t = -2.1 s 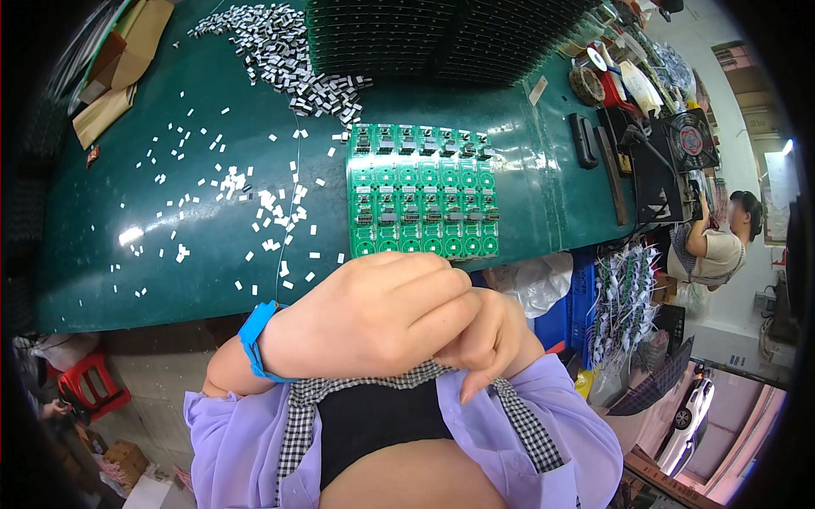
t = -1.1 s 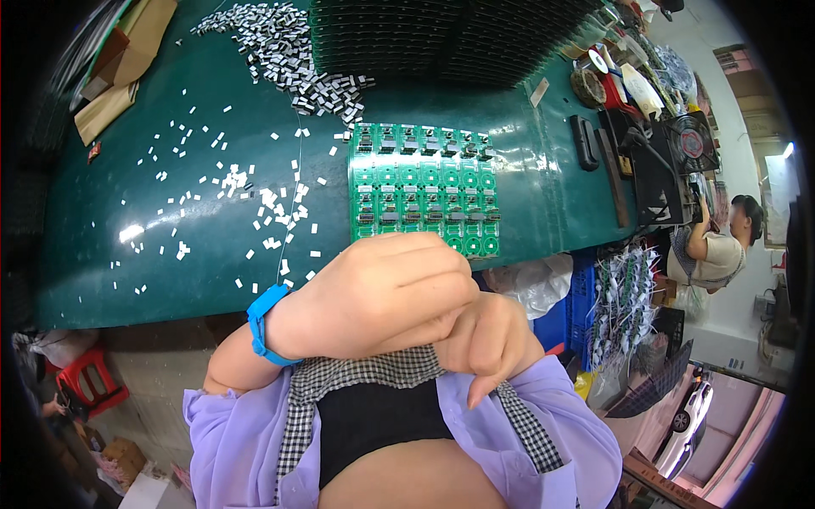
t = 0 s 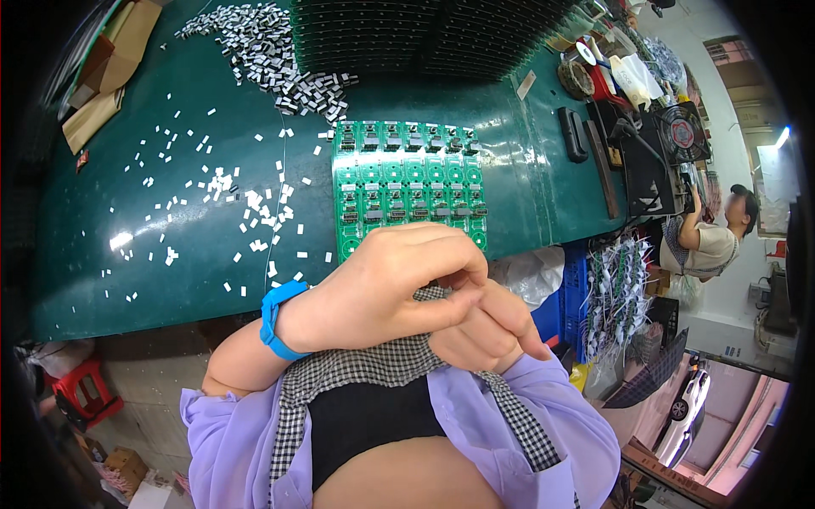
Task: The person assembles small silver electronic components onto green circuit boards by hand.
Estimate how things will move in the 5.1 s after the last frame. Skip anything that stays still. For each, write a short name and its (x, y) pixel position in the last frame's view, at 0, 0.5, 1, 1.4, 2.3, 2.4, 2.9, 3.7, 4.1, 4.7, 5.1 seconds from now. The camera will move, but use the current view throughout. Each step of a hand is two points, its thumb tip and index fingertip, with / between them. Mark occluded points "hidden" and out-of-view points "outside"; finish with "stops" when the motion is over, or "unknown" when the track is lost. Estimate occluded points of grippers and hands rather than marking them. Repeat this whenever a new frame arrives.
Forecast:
handful of black and white components: (317, 95) (317, 95) (317, 95) (317, 95) (317, 95) (317, 95) (317, 95) (317, 95) (308, 83) (273, 137) (217, 177)
left hand: (466, 296)/(470, 280) (461, 290)/(468, 275) (456, 279)/(466, 262) (438, 273)/(450, 261) (432, 285)/(446, 268) (442, 289)/(452, 273) (453, 292)/(459, 277) (256, 107)/(252, 80) (340, 135)/(354, 103) (281, 173)/(283, 151) (226, 156)/(215, 123)
right hand: (544, 358)/(506, 318) (550, 355)/(510, 318) (561, 336)/(516, 300) (534, 342)/(504, 297) (525, 358)/(502, 304) (528, 362)/(501, 308) (543, 360)/(507, 321) (542, 193)/(538, 172) (432, 97)/(421, 75) (286, 150)/(278, 132) (339, 123)/(365, 126)

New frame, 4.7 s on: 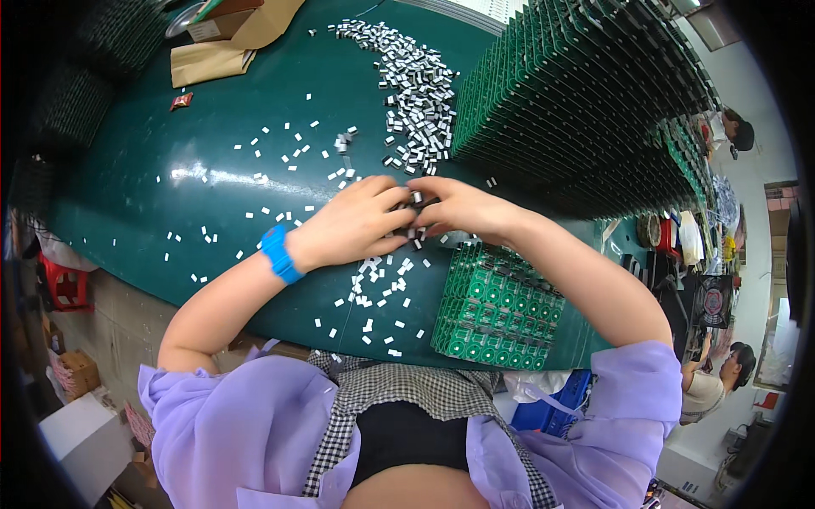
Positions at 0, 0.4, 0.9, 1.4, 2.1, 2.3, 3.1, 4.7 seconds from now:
small black and white component: hidden hidden hidden hidden hidden hidden (447, 311) (470, 362)
handful of black and white components: (415, 214) (356, 230) (360, 241) (354, 236) stops
handful of black and white components: (423, 134) (423, 134) (423, 134) (427, 135) (398, 222) stops
left hand: (397, 236)/(407, 218) (353, 197)/(354, 159) (389, 255)/(398, 192) (432, 157)/(436, 137) (403, 281)/(404, 260) (398, 260)/(405, 253) (435, 309)/(435, 299) (456, 363)/(460, 353)
right hand: (415, 223)/(403, 191) (463, 214)/(480, 222) (429, 215)/(422, 207) (563, 325)/(554, 299) (582, 377)/(576, 353) (564, 377)/(559, 355) (491, 374)/(502, 343) (458, 368)/(472, 352)

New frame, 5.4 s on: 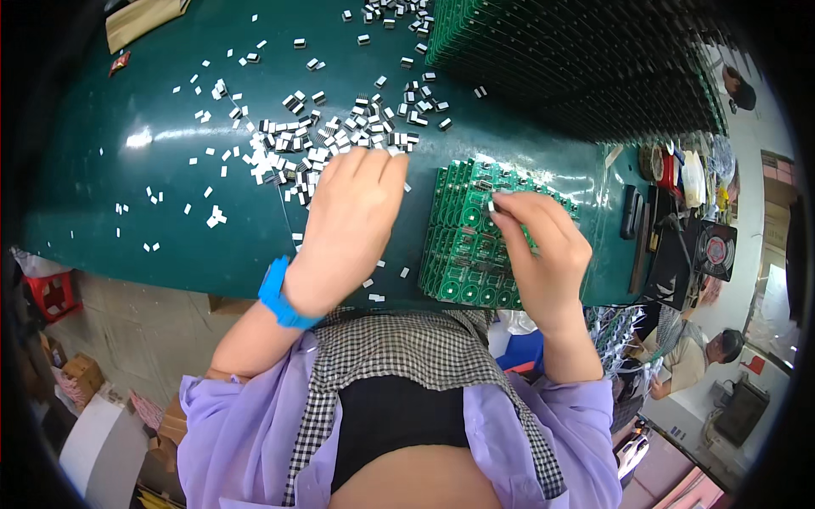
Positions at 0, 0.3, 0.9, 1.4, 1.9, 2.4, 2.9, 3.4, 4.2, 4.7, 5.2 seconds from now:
small black and white component: (492, 206) (478, 196) stops
small black and white component: hidden hidden (463, 256) (481, 274) (483, 287) (490, 288) (504, 206) stops
small black and white component: hidden hidden hidden hidden hidden hidden hidden (428, 196) (491, 297) (492, 276) (517, 210)
left hand: (399, 198)/(411, 177) (389, 188)/(396, 168) (453, 260)/(462, 213) (464, 283)/(483, 255) (464, 287)/(467, 270) (468, 289)/(480, 273) (372, 182)/(389, 162) (408, 206)/(421, 178) (468, 291)/(478, 275) (466, 278)/(471, 269) (374, 172)/(383, 153)
right hand: (501, 219)/(504, 204) (489, 207)/(489, 193) (466, 265)/(465, 238) (491, 273)/(489, 256) (469, 292)/(481, 268) (476, 291)/(494, 276) (514, 213)/(519, 201) (503, 221)/(507, 205) (476, 296)/(487, 277) (487, 280)/(500, 267) (523, 218)/(526, 207)

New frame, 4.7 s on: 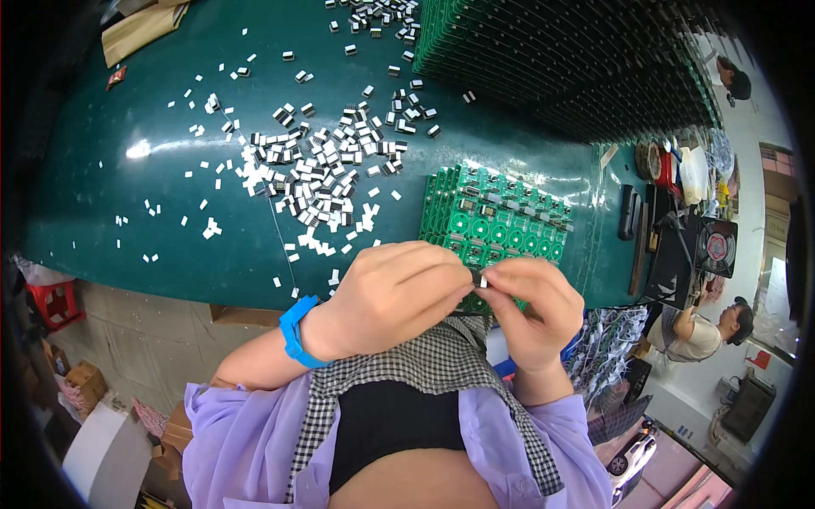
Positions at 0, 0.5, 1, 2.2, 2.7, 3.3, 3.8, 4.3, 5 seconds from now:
small black and white component: (480, 281) (508, 214) (516, 214) (507, 217) stops
small black and white component: hidden hidden hidden (472, 278) (480, 306) (484, 294) (527, 221) stops
left hand: (457, 284)/(460, 275) (365, 180)/(373, 161) (376, 178)/(385, 165) (451, 284)/(459, 266) (458, 302)/(462, 293) (460, 296)/(469, 284) (392, 190)/(416, 154) (382, 187)/(394, 174) (456, 282)/(467, 234)
right hand: (478, 286)/(490, 273) (515, 222)/(518, 211) (519, 223)/(523, 214) (465, 291)/(481, 263) (465, 309)/(480, 290) (480, 298)/(495, 289) (532, 229)/(538, 220) (524, 233)/(528, 222) (470, 284)/(482, 267)

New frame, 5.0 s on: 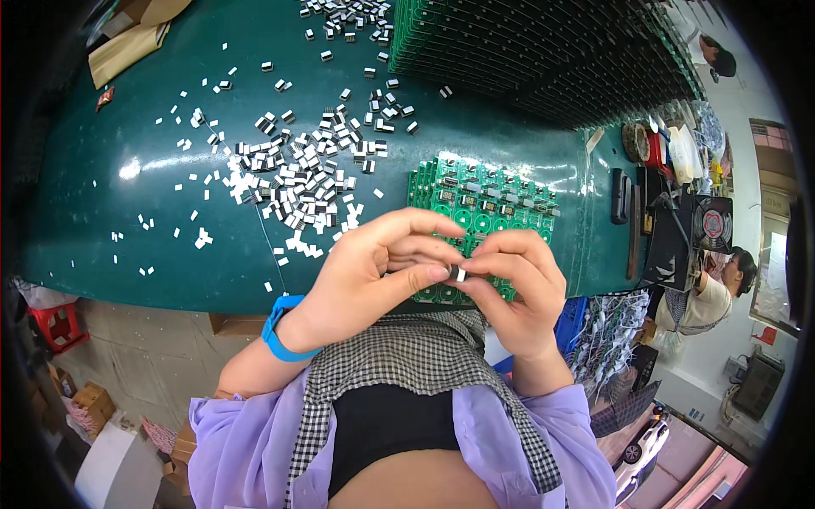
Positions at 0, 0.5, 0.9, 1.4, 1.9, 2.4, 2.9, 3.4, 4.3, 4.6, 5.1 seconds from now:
small black and white component: (458, 274) (472, 282) (481, 306) (473, 290) (474, 303) (478, 300) (534, 218) (522, 213) stops
left hand: (441, 275)/(450, 226) (449, 285)/(452, 273) (457, 305)/(469, 286) (453, 289)/(458, 275) (445, 299)/(453, 291) (455, 300)/(464, 284) (329, 223)/(334, 204) (340, 217)/(346, 203) (438, 293)/(442, 289) (451, 305)/(462, 288) (444, 300)/(447, 289)
right hand: (457, 277)/(466, 258) (460, 294)/(475, 270) (468, 309)/(480, 290) (465, 292)/(478, 277) (463, 303)/(475, 287) (468, 303)/(488, 292) (539, 226)/(544, 214) (529, 222)/(530, 211) (453, 302)/(462, 284) (459, 311)/(472, 293) (458, 303)/(471, 291)

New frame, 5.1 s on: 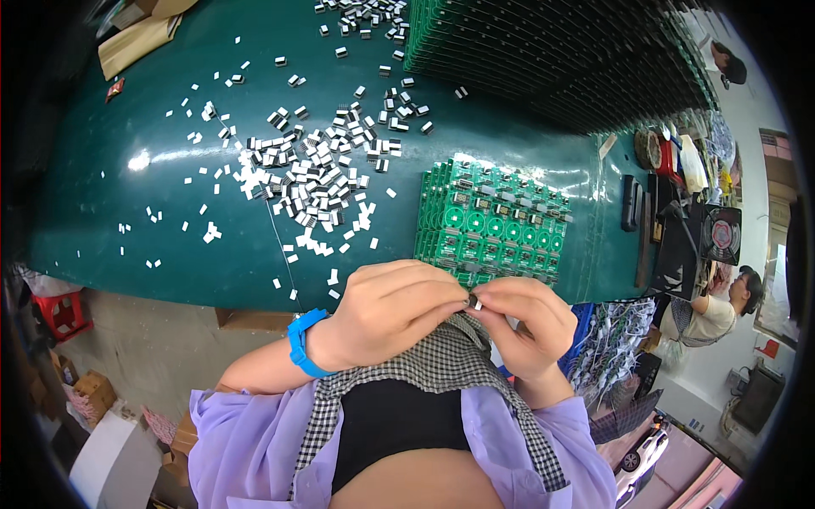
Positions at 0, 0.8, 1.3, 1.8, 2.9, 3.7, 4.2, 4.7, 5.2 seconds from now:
small black and white component: (475, 303) (473, 307) (563, 225) (548, 225) stops
small black and white component: hidden hidden hidden hidden (470, 289) (472, 308) (483, 320) (547, 260) (562, 229)
left hand: (455, 303)/(459, 292) (448, 302)/(455, 294) (330, 231)/(333, 214) (349, 237)/(360, 215) (452, 296)/(447, 283) (454, 308)/(454, 299) (460, 321)/(472, 300) (404, 268)/(411, 259) (327, 208)/(324, 191)
right hand: (469, 307)/(483, 295) (466, 313)/(480, 298) (563, 234)/(572, 224) (552, 231)/(556, 223) (472, 295)/(488, 271) (460, 313)/(474, 294) (469, 318)/(487, 308) (532, 268)/(545, 258) (567, 235)/(571, 226)

